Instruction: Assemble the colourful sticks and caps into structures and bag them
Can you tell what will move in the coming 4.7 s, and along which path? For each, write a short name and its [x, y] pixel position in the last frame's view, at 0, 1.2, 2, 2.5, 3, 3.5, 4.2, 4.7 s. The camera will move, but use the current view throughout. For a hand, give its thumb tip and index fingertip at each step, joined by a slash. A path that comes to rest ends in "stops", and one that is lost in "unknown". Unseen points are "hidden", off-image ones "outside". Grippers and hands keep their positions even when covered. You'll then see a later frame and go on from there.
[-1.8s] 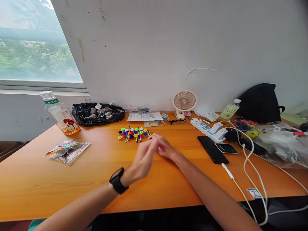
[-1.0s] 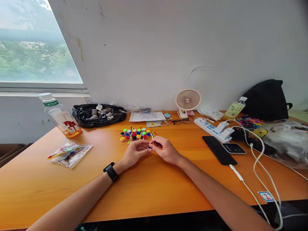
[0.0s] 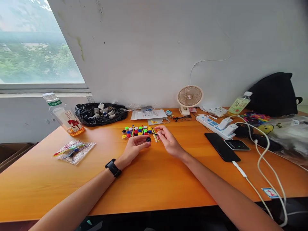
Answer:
black arrow stick: [154, 133] [150, 139] [148, 140] [149, 140] [149, 141] [151, 139] [152, 141] [153, 145]
left hand: [152, 143]/[151, 138] [150, 141]/[149, 135] [148, 139]/[147, 136] [148, 139]/[147, 137] [147, 138]/[148, 136] [149, 141]/[148, 138] [150, 142]/[148, 139] [153, 147]/[152, 137]
right hand: [158, 133]/[155, 130] [154, 138]/[153, 140] [157, 137]/[167, 150] [158, 135]/[157, 137] [161, 138]/[158, 138] [162, 135]/[159, 134] [161, 136]/[160, 138] [161, 136]/[155, 138]

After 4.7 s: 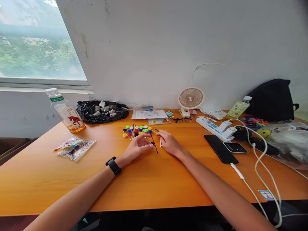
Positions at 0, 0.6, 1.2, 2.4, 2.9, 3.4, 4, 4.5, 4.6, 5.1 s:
black round cap: [153, 144] [154, 152] [150, 155] [146, 155] [141, 152] [136, 149] stops
black arrow stick: [154, 144] [156, 153] [154, 157] hidden hidden [133, 149] stops
yellow round cap: hidden hidden hidden hidden hidden [152, 130] [152, 130] [151, 133] [153, 134] [152, 151]
yellow arrow stick: hidden hidden hidden hidden [158, 132] [153, 127] [152, 128] [156, 133] [157, 134] [157, 129]
left hand: [154, 146]/[153, 137] [156, 157]/[158, 146] [157, 163]/[160, 160] [148, 158]/[157, 158] [142, 155]/[154, 157] [161, 169]/[170, 169] [163, 170]/[171, 166] [156, 157]/[156, 154] [155, 155]/[155, 151] [156, 152]/[155, 152]
right hand: [162, 136]/[156, 138] [167, 133]/[159, 132] [165, 127]/[163, 130] [159, 133]/[157, 134] [163, 131]/[161, 133] [159, 132]/[154, 131] [158, 135]/[151, 132] [162, 135]/[159, 139] [164, 135]/[162, 140] [163, 133]/[160, 130]

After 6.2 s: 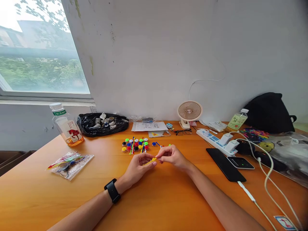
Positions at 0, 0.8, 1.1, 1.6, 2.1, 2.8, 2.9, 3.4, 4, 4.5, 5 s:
yellow round cap: [154, 160] [151, 159] [151, 160] [150, 161] [151, 154] [147, 150] [148, 151] [148, 151] [146, 150] [148, 163] [145, 166]
yellow arrow stick: [150, 162] [152, 159] [153, 160] [152, 160] [152, 155] [148, 152] [149, 152] [149, 152] [149, 150] [149, 162] [149, 165]
white arrow stick: [160, 157] [160, 157] [160, 157] [160, 157] [160, 157] [160, 157] [160, 157] [160, 155] [159, 154] [162, 143] [162, 148]
left hand: [157, 163]/[156, 160] [155, 162]/[155, 158] [155, 163]/[155, 158] [153, 162]/[154, 161] [152, 156]/[151, 154] [148, 151]/[147, 149] [149, 151]/[147, 150] [149, 152]/[148, 150] [148, 153]/[144, 143] [149, 167]/[151, 163] [153, 169]/[150, 169]
right hand: [159, 160]/[157, 158] [159, 162]/[157, 160] [157, 162]/[155, 160] [154, 164]/[155, 162] [156, 153]/[152, 146] [167, 138]/[164, 153] [163, 141]/[163, 150] [162, 153]/[160, 154] [161, 151]/[161, 153] [167, 144]/[162, 142] [165, 145]/[162, 146]

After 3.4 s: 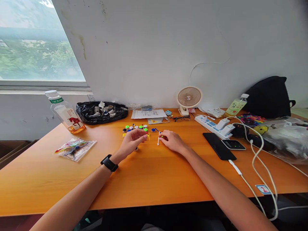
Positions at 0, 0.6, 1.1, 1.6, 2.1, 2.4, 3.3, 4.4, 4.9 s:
yellow round cap: [148, 136] [146, 135] [148, 146] [145, 149] hidden hidden [135, 152] [132, 153] [132, 153]
yellow arrow stick: [149, 137] [149, 136] [149, 146] [149, 148] hidden hidden [132, 152] [128, 154] [128, 154]
white arrow stick: [159, 139] [158, 138] [162, 128] [161, 132] [162, 131] [160, 131] [157, 127] [152, 128] [152, 126]
left hand: [149, 136]/[148, 135] [148, 137]/[144, 129] [149, 149]/[151, 146] [153, 151]/[150, 151] [164, 166]/[167, 158] [154, 154]/[153, 153] [164, 163]/[162, 147] [165, 170]/[171, 162] [165, 169]/[170, 163]
right hand: [161, 138]/[159, 139] [160, 136]/[160, 138] [166, 129]/[161, 127] [164, 131]/[161, 131] [162, 132]/[159, 134] [160, 134]/[158, 131] [158, 135]/[155, 135] [157, 134]/[153, 134] [155, 137]/[151, 131]

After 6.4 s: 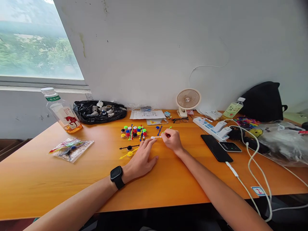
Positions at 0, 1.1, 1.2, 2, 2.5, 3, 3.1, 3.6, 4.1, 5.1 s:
white round cap: [153, 138] [151, 144] [151, 144] [149, 142] [149, 140] [147, 138] [147, 138] [148, 138] stops
white arrow stick: [157, 137] [149, 146] [149, 146] [152, 142] [150, 141] [149, 138] [148, 137] [149, 138] stops
left hand: [156, 157]/[159, 140] [155, 147]/[154, 144] [155, 147]/[155, 144] [151, 143]/[151, 143] [150, 141]/[148, 139] [149, 136]/[147, 136] [148, 136]/[147, 137] [150, 138]/[149, 138] stops
right hand: [163, 133]/[168, 139] [156, 140]/[159, 148] [155, 141]/[158, 148] [153, 142]/[154, 146] [155, 137]/[153, 134] [158, 136]/[161, 150] [160, 133]/[167, 148] [163, 130]/[161, 133] [160, 135]/[157, 133] [164, 132]/[159, 133]

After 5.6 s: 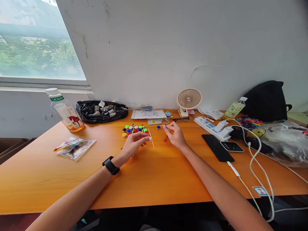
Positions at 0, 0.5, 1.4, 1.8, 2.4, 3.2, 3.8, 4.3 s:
white round cap: [150, 139] [150, 139] [152, 141] [153, 146] [154, 153] hidden hidden hidden
white arrow stick: [151, 139] [152, 139] [154, 141] [155, 145] [156, 153] hidden hidden hidden
blue round cap: [158, 127] [158, 127] [158, 127] [159, 127] [158, 135] [158, 138] [152, 148] [152, 148]
blue arrow stick: [167, 127] [162, 124] [163, 127] [162, 128] [163, 134] [162, 136] [157, 144] [157, 145]
left hand: [151, 137]/[150, 138] [151, 137]/[150, 138] [153, 141]/[152, 141] [154, 148]/[149, 150] [153, 154]/[157, 154] [156, 156]/[153, 158] [154, 151]/[156, 144] [155, 152]/[154, 150]
right hand: [164, 126]/[162, 129] [167, 128]/[162, 128] [168, 131]/[163, 131] [169, 131]/[164, 131] [169, 132]/[167, 135] [167, 133]/[167, 137] [160, 139]/[162, 143] [160, 139]/[162, 143]

